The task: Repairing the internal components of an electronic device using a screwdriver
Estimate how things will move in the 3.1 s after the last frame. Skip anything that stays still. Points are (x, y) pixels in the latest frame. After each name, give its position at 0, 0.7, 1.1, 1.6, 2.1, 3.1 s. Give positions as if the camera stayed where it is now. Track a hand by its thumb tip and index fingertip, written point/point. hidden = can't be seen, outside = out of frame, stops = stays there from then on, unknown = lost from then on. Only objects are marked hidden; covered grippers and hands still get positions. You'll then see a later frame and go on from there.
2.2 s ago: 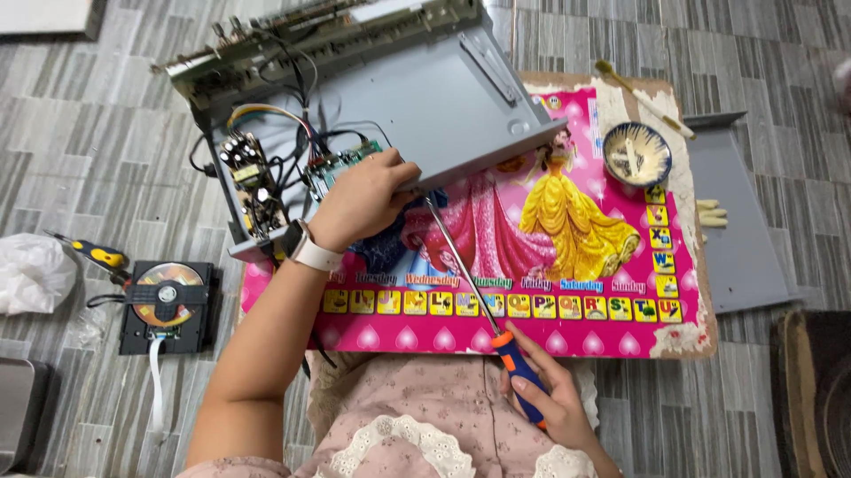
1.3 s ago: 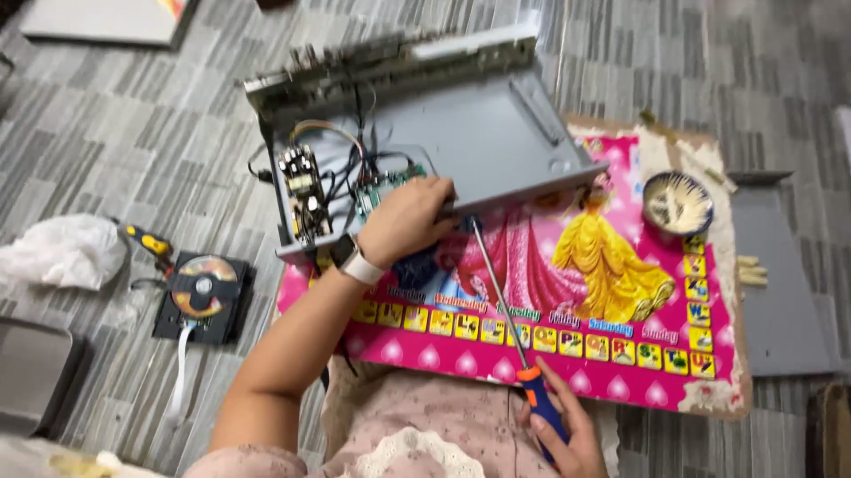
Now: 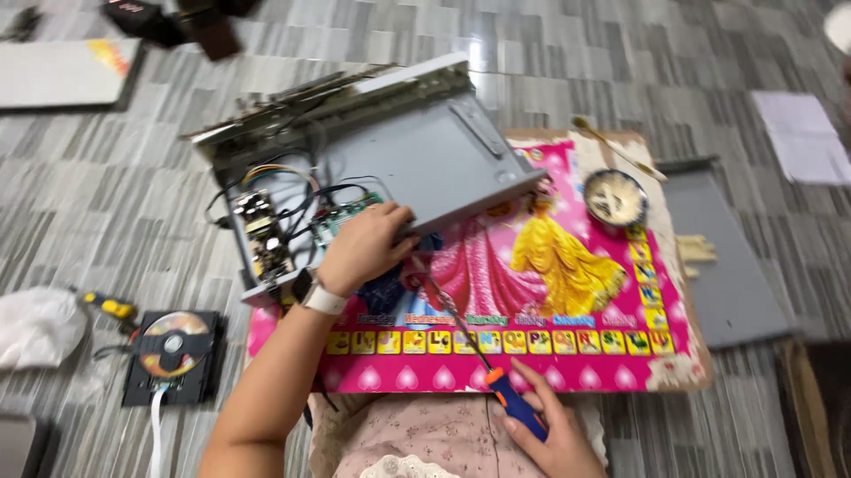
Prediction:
open grey metal DVD player chassis: (359, 179) (368, 183) (371, 179) (371, 179) (371, 181) (376, 185)
left hand: (410, 241)/(406, 222) (416, 243)/(417, 229) (414, 241)/(416, 226) (413, 242)/(417, 229) (414, 242)/(417, 229) (421, 241)/(425, 220)
right hand: (509, 424)/(517, 366) (524, 429)/(520, 378) (524, 424)/(521, 374) (523, 421)/(517, 371) (528, 422)/(515, 374) (512, 423)/(520, 426)

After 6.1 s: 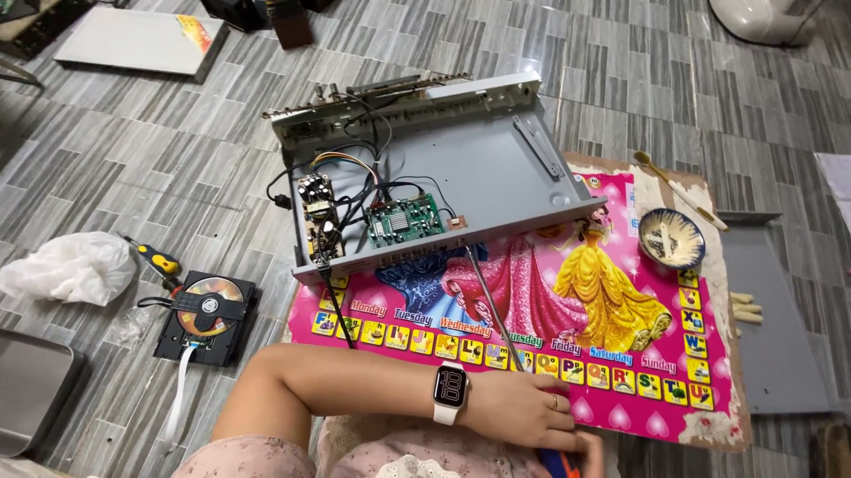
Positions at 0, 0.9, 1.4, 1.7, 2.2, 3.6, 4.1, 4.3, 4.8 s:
long screwdriver with blue and orange handle: (516, 361) (509, 358) (510, 358) (512, 354) (522, 364) (537, 369) (674, 388) (696, 428) (692, 393)
tiny metal screw: hidden hidden hidden hidden hidden hidden (520, 276) (555, 307) hidden
left hand: (549, 437)/(575, 436) (541, 417)/(563, 412) (543, 421)/(566, 414) (538, 414)/(549, 406) (543, 412)/(577, 394) (538, 385)/(548, 346) (500, 282)/(506, 249) (551, 301)/(558, 298) (565, 245)/(575, 233)
right hand: (529, 469)/(558, 427) (534, 470)/(556, 446) (554, 468)/(558, 437) (544, 454)/(554, 441) (552, 471)/(570, 446) (559, 459)/(621, 445) outside outside (815, 476)/(850, 471)

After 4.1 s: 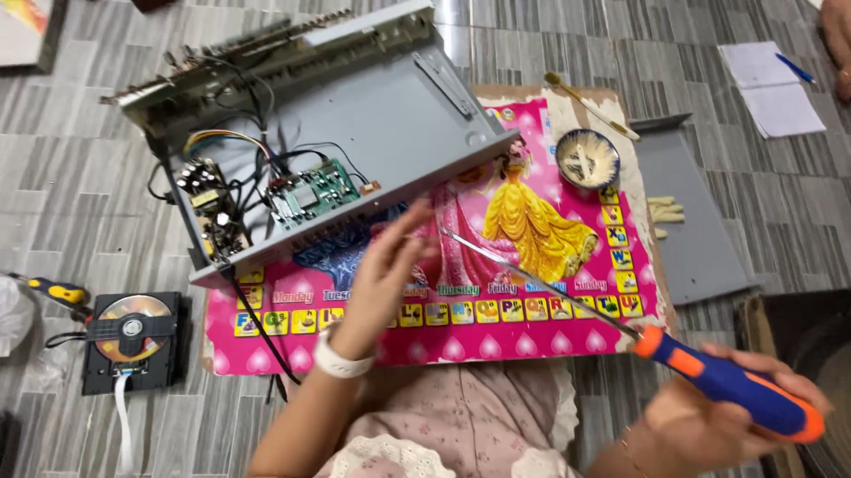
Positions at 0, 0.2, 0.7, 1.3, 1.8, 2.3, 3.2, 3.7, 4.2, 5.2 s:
long screwdriver with blue and orange handle: (605, 319) (630, 348) (625, 315) (580, 270) (540, 250) (549, 257) (554, 247) (554, 247) (554, 247) (547, 253)
small brown circuit board with wire: (370, 187) (370, 187) (370, 187) (370, 187) (370, 187) (370, 180) (371, 171) (276, 36) (399, 131) (399, 131)
tiny metal screw: (445, 232) (481, 261) hidden hidden hidden hidden hidden hidden hidden hidden
left hand: (421, 244)/(423, 206) (477, 255)/(484, 251) (490, 190)/(498, 175) (509, 325)/(515, 324) (586, 155)/(585, 150) (422, 242)/(440, 191) (367, 167)/(362, 161) (266, 50)/(263, 53) (336, 106)/(331, 102) (240, 271)/(219, 242)
right hand: (733, 403)/(790, 382) (759, 446)/(786, 405) (731, 374)/(760, 362) (653, 308)/(685, 311) (585, 307)/(613, 287) (579, 321)/(624, 284) (521, 269)/(533, 246) (519, 268)/(531, 244) (516, 268)/(528, 246) (580, 286)/(617, 259)

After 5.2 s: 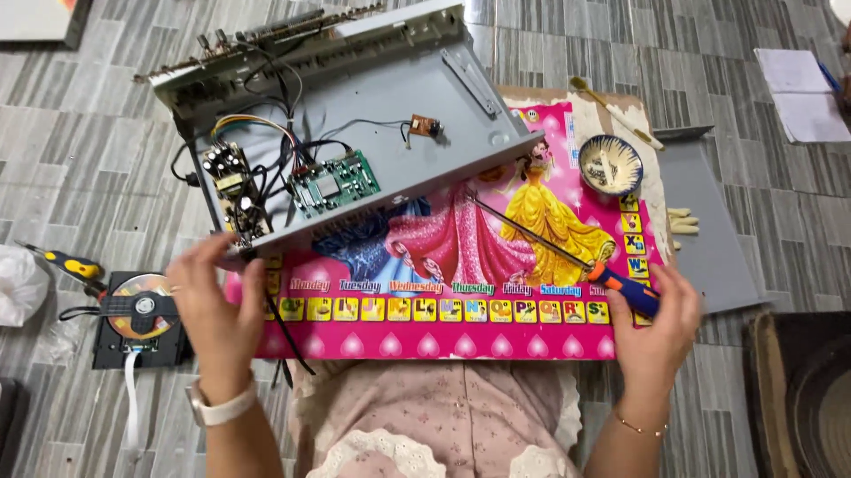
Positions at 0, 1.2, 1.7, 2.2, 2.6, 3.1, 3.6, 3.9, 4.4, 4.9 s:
long screwdriver with blue and orange handle: (572, 258) (473, 325) (473, 329) (474, 325) (477, 322) (478, 322) (477, 321) (476, 318) (471, 323) (465, 320)
left hand: (267, 268)/(248, 239) (377, 215)/(374, 192) (383, 216)/(370, 197) (381, 213)/(370, 198) (388, 217)/(372, 199) (386, 212)/(373, 199) (385, 214)/(372, 197) (388, 213)/(373, 198) (383, 214)/(373, 197) (379, 210)/(373, 194)
right hand: (606, 293)/(646, 267) (509, 403)/(500, 345) (510, 401)/(499, 345) (512, 400)/(502, 345) (519, 400)/(506, 345) (517, 400)/(506, 345) (516, 399)/(504, 346) (518, 399)/(505, 347) (496, 401)/(498, 343) (495, 384)/(496, 347)

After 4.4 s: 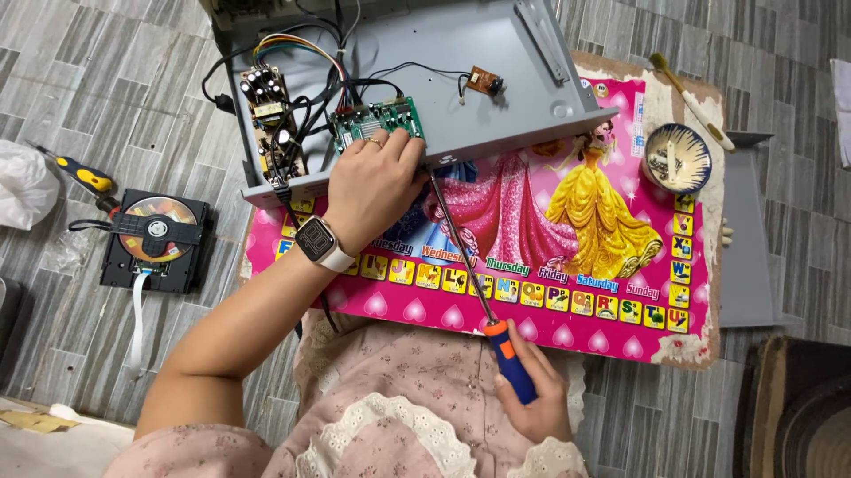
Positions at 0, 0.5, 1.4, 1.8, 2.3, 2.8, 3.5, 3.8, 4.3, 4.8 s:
long screwdriver with blue and orange handle: (483, 299) (478, 295) (485, 289) (479, 292) (491, 281) (499, 264) (500, 255) (496, 248) (493, 250) (478, 267)
open grey metal DVD player chassis: (404, 74) (395, 76) (390, 70) (390, 70) (400, 60) (393, 51) (379, 32) (365, 36) stops
left hand: (418, 167)/(413, 145) (415, 162)/(412, 142) (463, 270)/(475, 255) (464, 271)/(474, 260) (421, 172)/(429, 123) (409, 139)/(433, 105) (424, 149)/(450, 87) (464, 230)/(498, 216) (472, 228)/(480, 222) (467, 235)/(469, 231)
right hand: (497, 381)/(510, 324) (499, 364)/(506, 328) (513, 366)/(524, 343) (531, 383)/(501, 375) (519, 386)/(543, 356) (533, 350)/(550, 344) (531, 342)/(556, 312) (531, 336)/(552, 305) (514, 344)/(545, 306) (495, 346)/(523, 329)

